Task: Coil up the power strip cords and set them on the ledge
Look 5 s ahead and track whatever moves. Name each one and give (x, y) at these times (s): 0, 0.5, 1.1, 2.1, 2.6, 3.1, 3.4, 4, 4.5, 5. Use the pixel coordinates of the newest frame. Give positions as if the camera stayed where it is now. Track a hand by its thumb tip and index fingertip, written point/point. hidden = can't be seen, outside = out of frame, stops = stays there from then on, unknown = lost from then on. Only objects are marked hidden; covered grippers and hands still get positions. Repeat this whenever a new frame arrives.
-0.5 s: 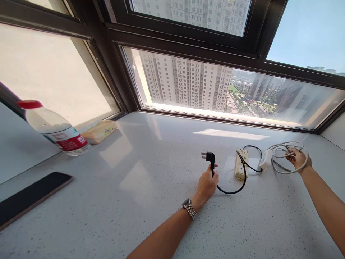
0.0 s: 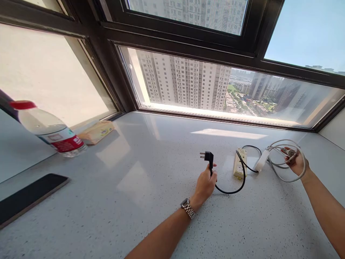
left hand: (215, 171)/(216, 166) (215, 170)/(217, 167) (215, 170)/(217, 166) (216, 170)/(217, 167) (216, 171)/(218, 167) (215, 170)/(217, 166) (215, 170)/(217, 167) (216, 170)/(218, 167) (216, 164)/(217, 163) (194, 158)/(206, 163)
right hand: (294, 147)/(285, 149) (293, 152)/(296, 152) (295, 159)/(295, 157) (289, 159)/(291, 155) (277, 165)/(284, 163) (294, 129)/(296, 134) (262, 150)/(266, 148) (257, 152)/(262, 155) (323, 80)/(309, 83) (200, 167)/(202, 177)

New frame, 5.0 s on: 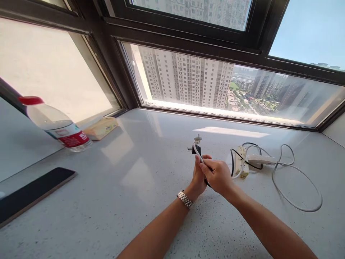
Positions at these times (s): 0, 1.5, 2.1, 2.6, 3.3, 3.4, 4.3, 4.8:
cream-yellow power strip with black cord: (241, 161) (261, 164) (329, 170) (307, 163) (291, 159) (292, 160) (291, 163) (285, 162)
white and blue power strip with grey cord: (263, 160) (309, 168) (333, 186) (322, 185) (311, 177) stops
left hand: (196, 155)/(208, 161) (148, 133)/(148, 140) (87, 132)/(89, 142) (190, 150)/(190, 158) (192, 153)/(187, 163) (184, 153)/(177, 162) unknown
right hand: (202, 165)/(204, 174) (290, 161)/(292, 168) (335, 145)/(334, 146) (257, 167)/(260, 153) (204, 185)/(207, 179) (208, 182)/(214, 179) (232, 176)/(242, 189) (214, 184)/(211, 190)

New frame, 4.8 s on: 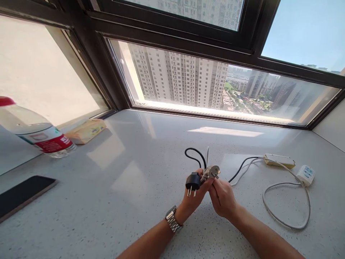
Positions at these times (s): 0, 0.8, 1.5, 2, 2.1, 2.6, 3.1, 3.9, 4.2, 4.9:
cream-yellow power strip with black cord: (279, 160) (266, 174) (256, 195) (256, 195) (256, 195) (220, 176) (215, 164) (237, 179) (243, 181) (243, 177)
white and blue power strip with grey cord: (306, 175) (307, 177) (299, 179) (298, 180) (298, 180) (288, 181) (279, 175) stops
left hand: (213, 178)/(206, 184) (148, 144)/(150, 158) (232, 189)/(222, 193) (226, 186)/(224, 182) (226, 184)/(224, 180) (197, 143)/(194, 155) (204, 144)/(203, 144) (216, 151)/(211, 131) (217, 161)/(218, 143) (218, 155)/(217, 140)
right hand: (210, 185)/(207, 191) (228, 182)/(235, 187) (229, 163)/(224, 169) (232, 166)/(220, 167) (232, 166)/(217, 165) (227, 199)/(229, 171) (215, 176)/(211, 148) (217, 159)/(219, 163) (226, 165)/(225, 167) (219, 150)/(223, 153)

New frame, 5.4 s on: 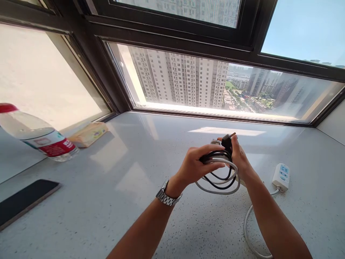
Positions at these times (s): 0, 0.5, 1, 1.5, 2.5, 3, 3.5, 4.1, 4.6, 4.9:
cream-yellow power strip with black cord: (243, 181) (247, 185) (253, 189) (232, 188) (218, 164) (214, 157) (199, 145) (185, 135) (185, 132) (189, 131)
white and blue power strip with grey cord: (281, 176) (280, 177) (279, 177) (273, 178) (279, 177) (276, 178) (239, 168) (211, 149) (193, 129) (196, 127)
left hand: (224, 163)/(224, 150) (219, 151)/(215, 145) (221, 162)/(216, 161) (211, 141)/(206, 150) (221, 152)/(216, 155) (184, 132)/(181, 143) unknown
right hand: (233, 134)/(219, 142) (218, 141)/(209, 153) (205, 166)/(196, 188) (223, 150)/(202, 169) (225, 138)/(222, 152) (208, 162)/(211, 150) (250, 163)/(257, 158) (215, 152)/(222, 150) (197, 151)/(196, 154) (209, 179)/(217, 191)

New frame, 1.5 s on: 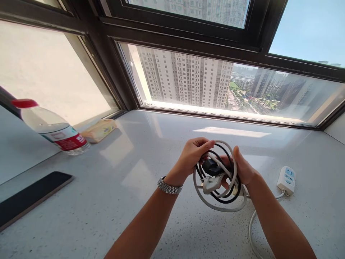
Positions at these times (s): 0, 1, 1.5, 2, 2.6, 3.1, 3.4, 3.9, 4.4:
cream-yellow power strip with black cord: (237, 189) (223, 164) (219, 157) (203, 144) (190, 134) (190, 131) (194, 130) (168, 124) (167, 125)
white and blue power strip with grey cord: (286, 180) (290, 180) (283, 180) (243, 169) (216, 149) (199, 129) (201, 127) (172, 116) (171, 118)
left hand: (217, 141)/(212, 149) (226, 152)/(221, 155) (190, 131)/(186, 142) unknown
right hand: (230, 151)/(207, 168) (230, 138)/(227, 152) (213, 161)/(216, 150) (254, 165)/(261, 160) (219, 152)/(225, 150) (201, 150)/(200, 153) (213, 178)/(221, 191) stops

